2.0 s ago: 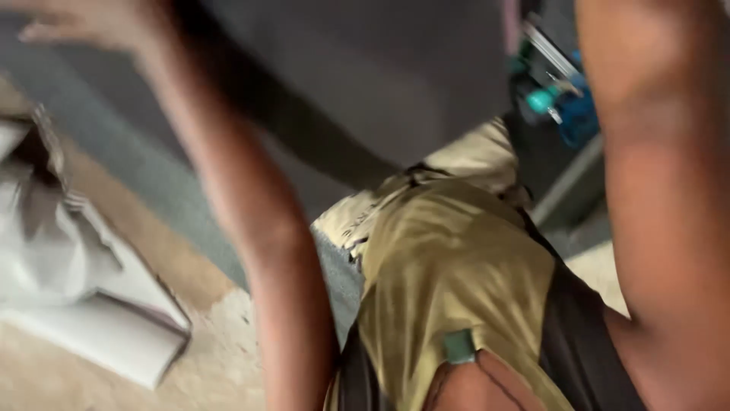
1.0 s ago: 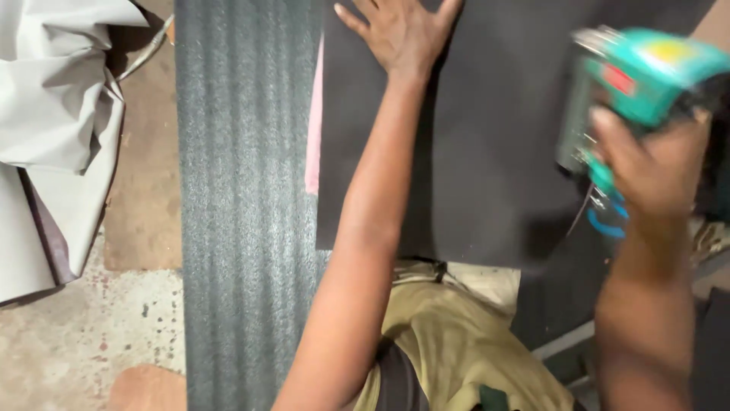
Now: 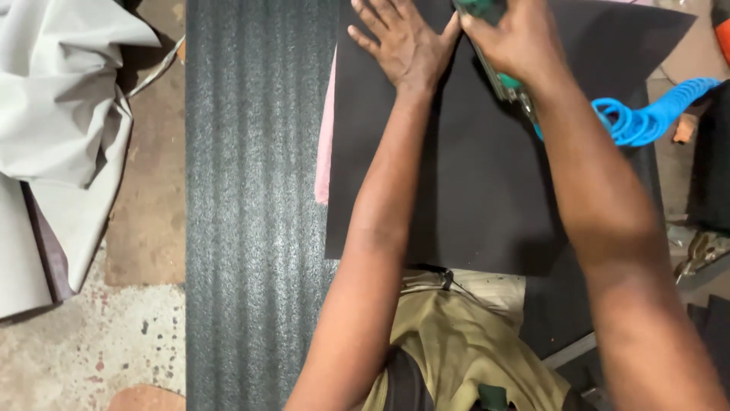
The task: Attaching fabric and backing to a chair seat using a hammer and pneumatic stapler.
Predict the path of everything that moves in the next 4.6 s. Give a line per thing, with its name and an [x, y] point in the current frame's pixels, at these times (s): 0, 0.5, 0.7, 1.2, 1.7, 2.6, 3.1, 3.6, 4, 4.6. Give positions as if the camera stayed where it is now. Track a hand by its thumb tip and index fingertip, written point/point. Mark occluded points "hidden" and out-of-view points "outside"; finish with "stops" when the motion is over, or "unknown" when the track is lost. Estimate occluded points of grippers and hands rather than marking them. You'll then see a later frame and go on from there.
teal pneumatic stapler: [496, 40] [632, 87] [616, 57] [592, 57] [665, 202] [589, 316] stops
black backing fabric sheet: [468, 126] [468, 138] [471, 138] [480, 143] [493, 136] [455, 202] [460, 200] [466, 201] stops
blue coiled air hose: [644, 120] [707, 101] [708, 89] [686, 102] [689, 163] [574, 335] stops
left hand: [461, 12]/outside [522, 58]/[528, 5] [523, 68]/[532, 13] [523, 68]/[533, 15] [445, 67]/[418, 6] [321, 217]/[325, 214] [324, 213]/[326, 209] [329, 219]/[335, 210] [340, 207]/[329, 212] [345, 205]/[329, 210]
right hand: [472, 24]/[501, 27] [590, 82]/[597, 76] [575, 53]/[581, 47] [562, 40]/[569, 46] [625, 211]/[646, 220] [563, 250]/[570, 249] [627, 270]/[630, 267] [587, 262]/[588, 265] [587, 268]/[591, 263] [579, 264]/[587, 275]

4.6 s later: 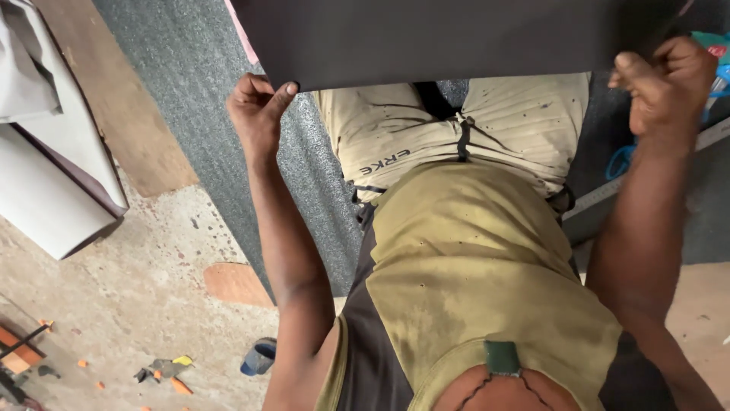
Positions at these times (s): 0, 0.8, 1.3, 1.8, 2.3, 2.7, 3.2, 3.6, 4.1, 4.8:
teal pneumatic stapler: [713, 48] [713, 48] [713, 48] [681, 81] [468, 126] [426, 121] [350, 122] [355, 124] [584, 130] [542, 90]
black backing fabric sheet: [451, 34] [457, 31] outside [428, 36] [436, 46] [419, 48] [386, 48] [396, 47] [405, 31] [376, 33]
blue coiled air hose: [622, 162] [622, 162] [622, 162] outside [590, 129] [568, 133] [531, 147] [535, 150] [687, 59] [644, 71]
left hand: [291, 87]/[274, 99] [302, 81]/[354, 47] [375, 130]/[397, 92] [391, 149]/[407, 113] [422, 139]/[428, 113] [422, 134]/[427, 104] [364, 114]/[360, 94] [378, 117]/[373, 92] [453, 103]/[481, 68] [480, 116]/[498, 75]
right hand: [628, 69]/[639, 83] [638, 52]/outside [610, 32]/outside [655, 90]/[700, 70] [493, 154]/[499, 128] [466, 147]/[473, 133] [414, 148]/[428, 130] [421, 151]/[438, 126] [561, 155]/[571, 152] [524, 131]/[535, 112]

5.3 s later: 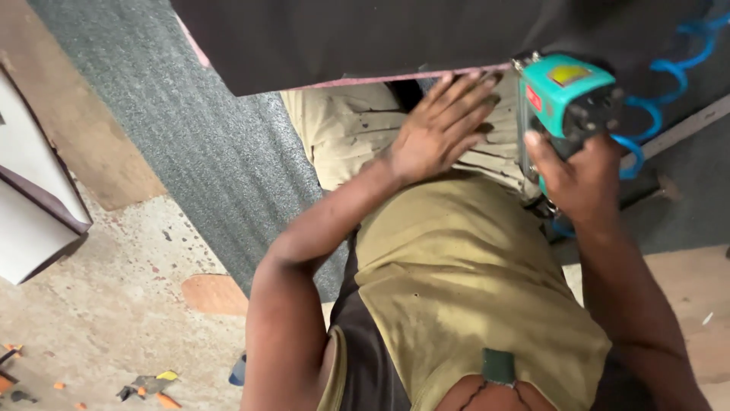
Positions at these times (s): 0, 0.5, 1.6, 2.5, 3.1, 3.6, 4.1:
teal pneumatic stapler: [565, 103] [668, 104] [589, 120] [574, 143] stops
black backing fabric sheet: [388, 34] [428, 24] [434, 17] outside outside outside outside
blue coiled air hose: [667, 82] [716, 124] [650, 111] outside stops
left hand: [482, 135]/[491, 101] [485, 58]/[510, 66] [477, 79]/[477, 64] [453, 132]/[446, 115] outside outside outside
right hand: [532, 139]/[547, 126] [630, 130]/[655, 117] [584, 115]/[578, 109] [660, 57]/[646, 37] [615, 46]/[650, 25] unknown

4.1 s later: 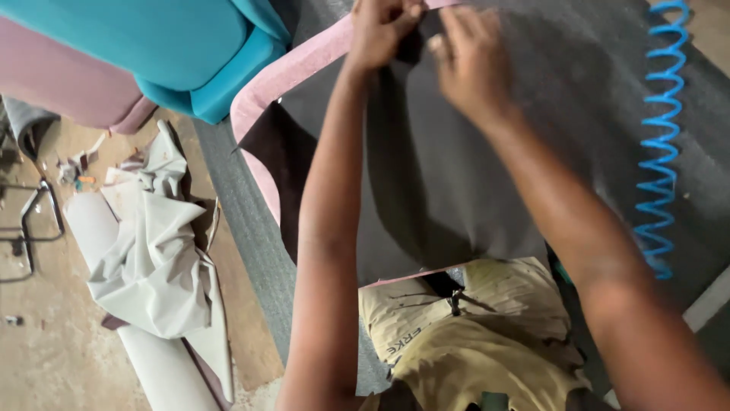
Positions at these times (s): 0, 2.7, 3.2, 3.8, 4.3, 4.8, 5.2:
teal pneumatic stapler: [561, 272] hidden [618, 24] [598, 158] [598, 158] [604, 165] [616, 179]
black backing fabric sheet: [411, 148] [381, 135] [388, 131] [387, 130] [373, 130] [394, 128] [407, 121]
blue coiled air hose: [662, 137] hidden [708, 113] [644, 89] [644, 89] [643, 97] [658, 89]
left hand: [419, 8]/[413, 15] [437, 22]/outside [435, 24]/[424, 5] [422, 34]/[403, 1] [445, 51]/[425, 7] [489, 57]/[476, 19] [498, 63]/[486, 25]

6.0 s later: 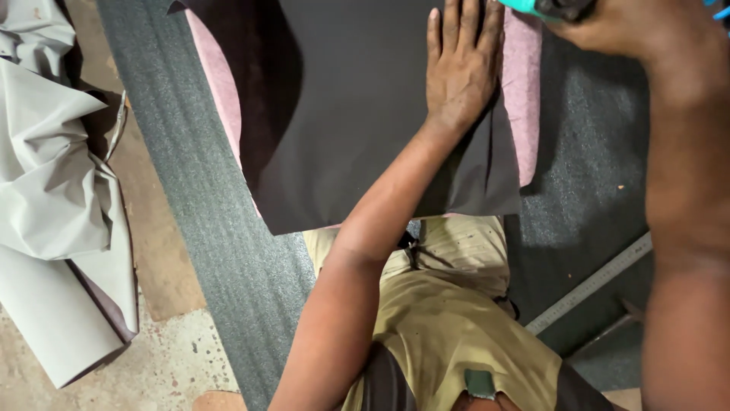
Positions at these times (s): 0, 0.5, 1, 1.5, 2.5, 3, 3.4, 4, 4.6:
teal pneumatic stapler: [560, 103] [543, 28] [602, 53] [603, 172] stops
black backing fabric sheet: [365, 91] [370, 80] [343, 90] [378, 83] [374, 92] [382, 91] [386, 81] [385, 87] [381, 88]
blue coiled air hose: [657, 59] [712, 23] [713, 57] outside stops
left hand: [499, 39]/outside [523, 89]/[502, 40] [499, 91]/[488, 45] [469, 98]/[473, 64] [465, 89]/[475, 59] [475, 86]/[506, 64] [488, 99]/[511, 68] [492, 112]/[507, 104] [502, 130]/[516, 113]

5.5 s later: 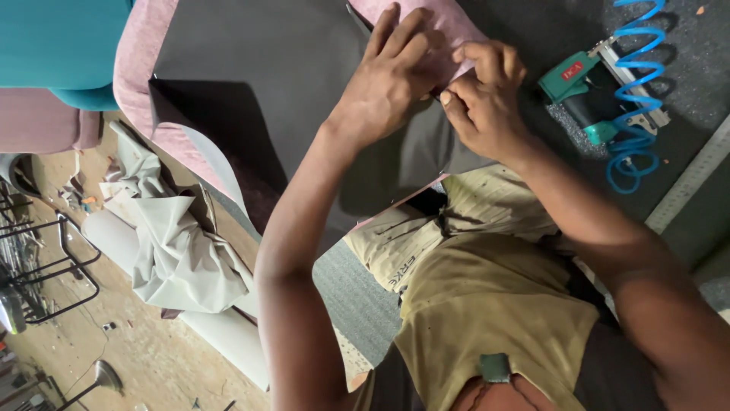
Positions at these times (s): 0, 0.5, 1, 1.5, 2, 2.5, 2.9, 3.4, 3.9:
teal pneumatic stapler: [595, 94] [595, 94] [576, 65] [566, 52] [490, 94] [580, 76] [599, 108] stops
black backing fabric sheet: [297, 103] [296, 102] [301, 108] [324, 103] [333, 112] [310, 123] [318, 108] [319, 104] [313, 103]
blue coiled air hose: [636, 86] [636, 86] [614, 34] [580, 2] [583, 29] [664, 61] [660, 98] stops
left hand: [422, 95]/[432, 82] [437, 95]/[441, 70] [457, 96]/[410, 67] [478, 102]/[451, 71] [481, 113]/[471, 90] [424, 112]/[427, 84] [441, 107]/[445, 83] [458, 108]/[472, 95] [452, 112]/[468, 95]
right hand: [446, 99]/[454, 95] [437, 97]/[448, 92] [546, 92]/[572, 55] [549, 85]/[576, 54] [516, 109]/[511, 78] [567, 108]/[610, 66] [482, 123]/[491, 127] [506, 129]/[505, 133] [496, 134]/[508, 132]

